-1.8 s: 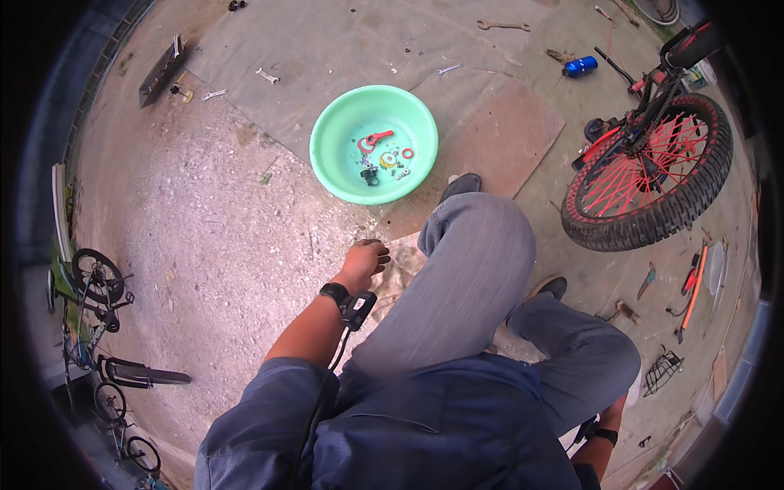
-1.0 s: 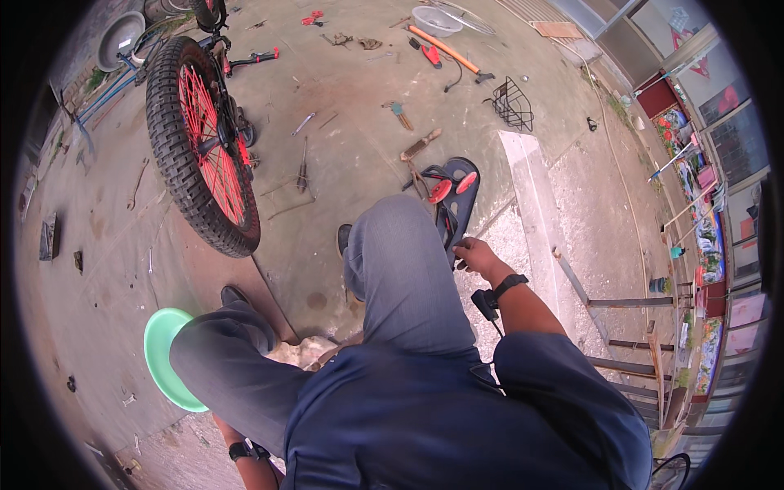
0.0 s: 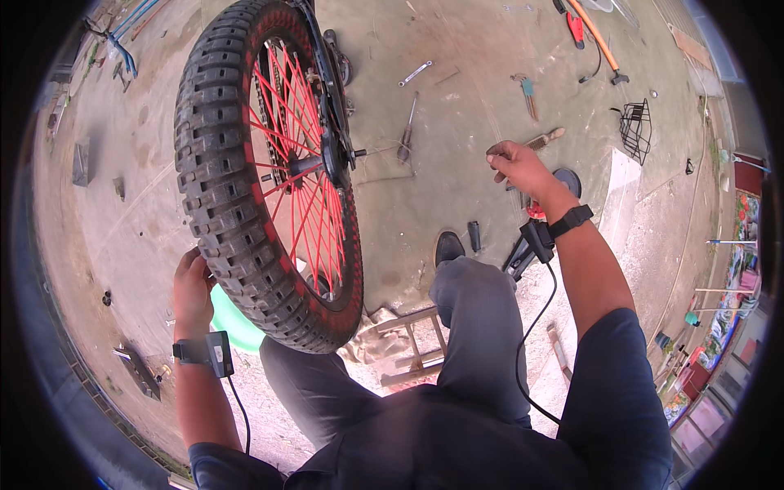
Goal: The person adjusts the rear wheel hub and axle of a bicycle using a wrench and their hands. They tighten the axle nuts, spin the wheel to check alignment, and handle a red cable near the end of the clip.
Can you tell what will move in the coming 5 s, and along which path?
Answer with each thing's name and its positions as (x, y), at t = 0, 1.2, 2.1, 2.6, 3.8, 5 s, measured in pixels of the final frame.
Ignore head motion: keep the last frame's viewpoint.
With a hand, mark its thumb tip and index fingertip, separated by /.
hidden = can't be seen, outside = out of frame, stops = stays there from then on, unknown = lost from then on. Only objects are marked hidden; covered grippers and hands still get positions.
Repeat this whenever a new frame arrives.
silver open-end wrench: hidden (520, 6) (520, 6) (517, 20) (613, 118) (282, 345)
rear bicycle wheel with red spokes: (276, 171) (276, 171) (276, 171) (276, 171) (276, 171) (307, 173)
left hand: (202, 256)/(210, 244) outside (515, 45)/(500, 51) (476, 122)/(464, 136) (630, 131)/(625, 145) (292, 356)/(316, 353)
right hand: (489, 158)/(489, 158) (682, 157)/(673, 162) (565, 7)/(564, 9) (529, 23)/(525, 18) outside (311, 78)/(348, 118)

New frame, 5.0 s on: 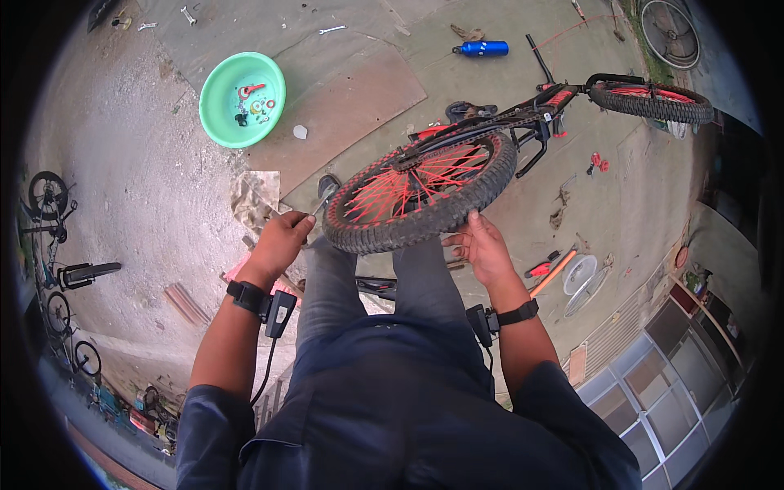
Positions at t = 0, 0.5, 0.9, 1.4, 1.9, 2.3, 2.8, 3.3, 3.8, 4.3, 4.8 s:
silver open-end wrench: (315, 209) (363, 177) (385, 173) (390, 175) (374, 173) (360, 163) (332, 153) (364, 139) (403, 132) (403, 128) (404, 124)
rear bicycle wheel with red spokes: (420, 192) (428, 189) (436, 182) (443, 179) (449, 172) (436, 182) (432, 192) (419, 203) stops
left hand: (312, 219)/(309, 224) (368, 180)/(362, 191) (387, 174)/(382, 186) (397, 172)/(391, 185) (376, 177)/(368, 185) (360, 166)/(356, 176) (327, 158)/(329, 169) (366, 153)/(370, 154) (403, 145)/(407, 144) (407, 141)/(403, 145) (408, 140)/(405, 143)
right hand: (473, 210)/(455, 218) (451, 226)/(436, 224) (436, 244)/(432, 231) (419, 254)/(424, 230) (449, 244)/(433, 231) (459, 250)/(438, 238) (430, 229)/(423, 222) (428, 214)/(429, 203) (435, 209)/(438, 202) (433, 200)/(435, 194) (420, 184)/(448, 182)

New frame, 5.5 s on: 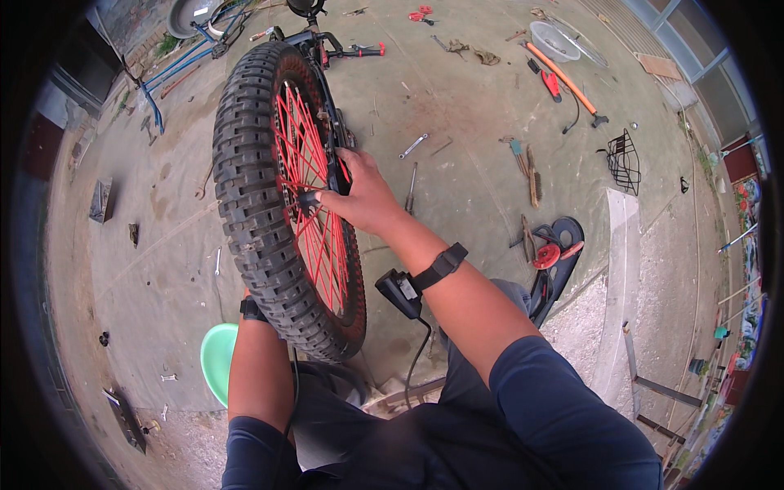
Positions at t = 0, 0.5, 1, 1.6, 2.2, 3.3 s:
silver open-end wrench: (265, 215) (264, 222) (271, 220) (289, 241) (303, 256) (270, 169)
left hand: (270, 215)/(275, 215) (258, 223)/(284, 222) (270, 225)/(287, 226) (282, 230)/(298, 233) (296, 230)/(309, 238) (273, 174)/(271, 162)
right hand: (323, 195)/(343, 152) (365, 183)/(365, 172) (389, 175)/(378, 170) (410, 163)/(393, 163) (404, 168)/(386, 167) (405, 174)/(386, 177)

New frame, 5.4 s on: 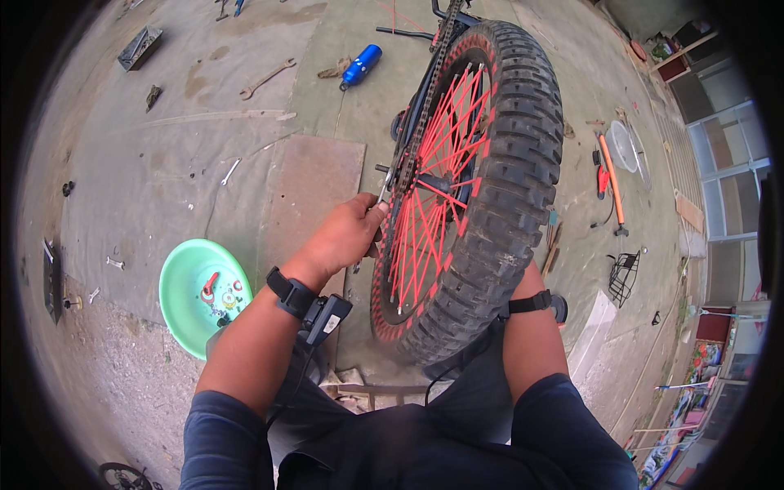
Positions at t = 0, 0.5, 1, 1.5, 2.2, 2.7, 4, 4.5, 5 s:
silver open-end wrench: (381, 206) (379, 212) (361, 219) (323, 280) (540, 290) (452, 217) (439, 211) (441, 225) (449, 240)
left hand: (387, 206)/(382, 216) (387, 208)/(390, 219) (374, 206)/(374, 216) (325, 320)/(349, 260) (462, 351)/(453, 296) (468, 299)/(390, 190) (476, 312)/(377, 192) stops
right hand: (485, 205)/(475, 190) (504, 209)/(483, 192) (485, 194)/(473, 191) (562, 218)/(544, 204) (568, 264)/(547, 255) (451, 210)/(441, 200) (438, 200)/(440, 183) (446, 207)/(437, 194) (455, 223)/(440, 213)

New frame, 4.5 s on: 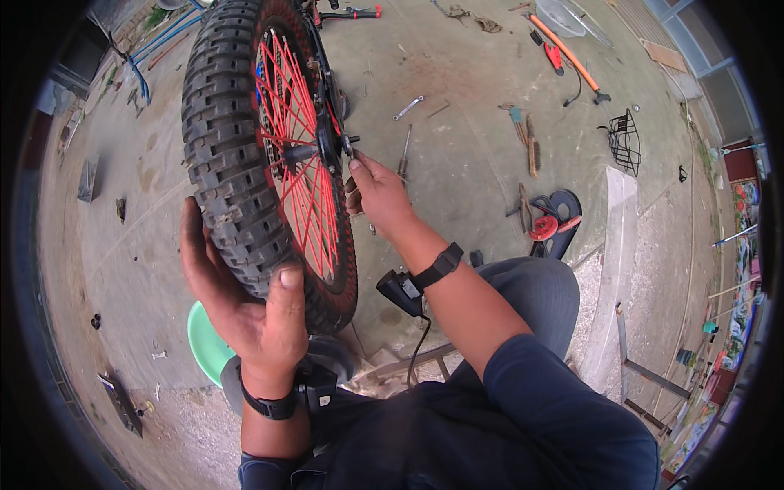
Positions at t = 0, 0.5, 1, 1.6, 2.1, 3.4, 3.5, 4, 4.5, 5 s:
silver open-end wrench: (360, 181) (374, 191) (368, 166) (368, 189) (369, 180) (366, 189) (371, 183) (366, 173) (369, 157) (367, 158)
right hand: (351, 163)/(345, 154) (365, 172)/(355, 170) (360, 159)/(353, 150) (356, 161)/(348, 172) (363, 168)/(354, 164) (356, 162)/(348, 168) (361, 163)/(352, 168) (360, 165)/(352, 154) (362, 157)/(359, 143) (360, 159)/(358, 144)

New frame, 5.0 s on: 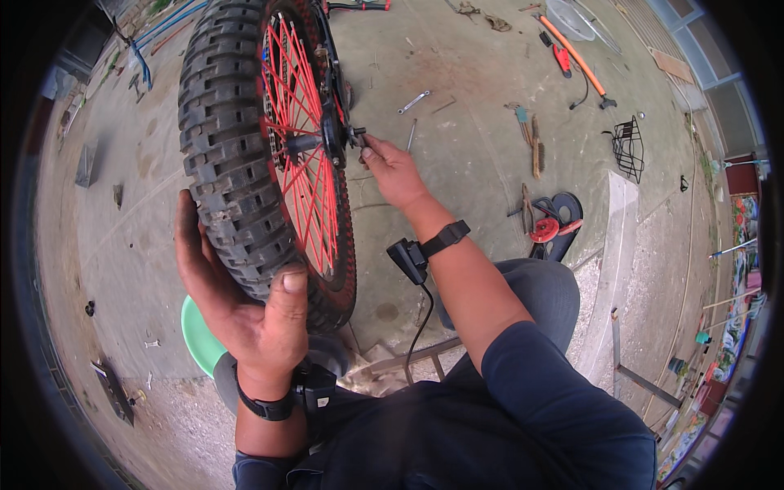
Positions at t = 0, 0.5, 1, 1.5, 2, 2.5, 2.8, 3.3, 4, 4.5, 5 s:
silver open-end wrench: (371, 151) (386, 150) (476, 123) (518, 139) (522, 137) (514, 137) (512, 136) (509, 138) (489, 138) stops
rear bicycle wheel with red spokes: (265, 149) (271, 148) (280, 154) (280, 153) (281, 161) (274, 167) stops
left hand: (298, 268)/(179, 199) (297, 255)/(197, 191) (283, 192)/(227, 146) (335, 338)/(314, 315) (264, 279)/(257, 260) (260, 261)/(257, 246) (261, 262)/(257, 244) (272, 263)/(267, 243) (249, 262)/(247, 241) stops
right hand: (363, 151)/(363, 137) (375, 152)/(377, 137) (468, 106)/(460, 102) (528, 107)/(508, 100) (530, 109)/(512, 102) (521, 107)/(504, 102) (516, 108)/(501, 103) (512, 107)/(499, 102) (491, 110)/(478, 107) stops

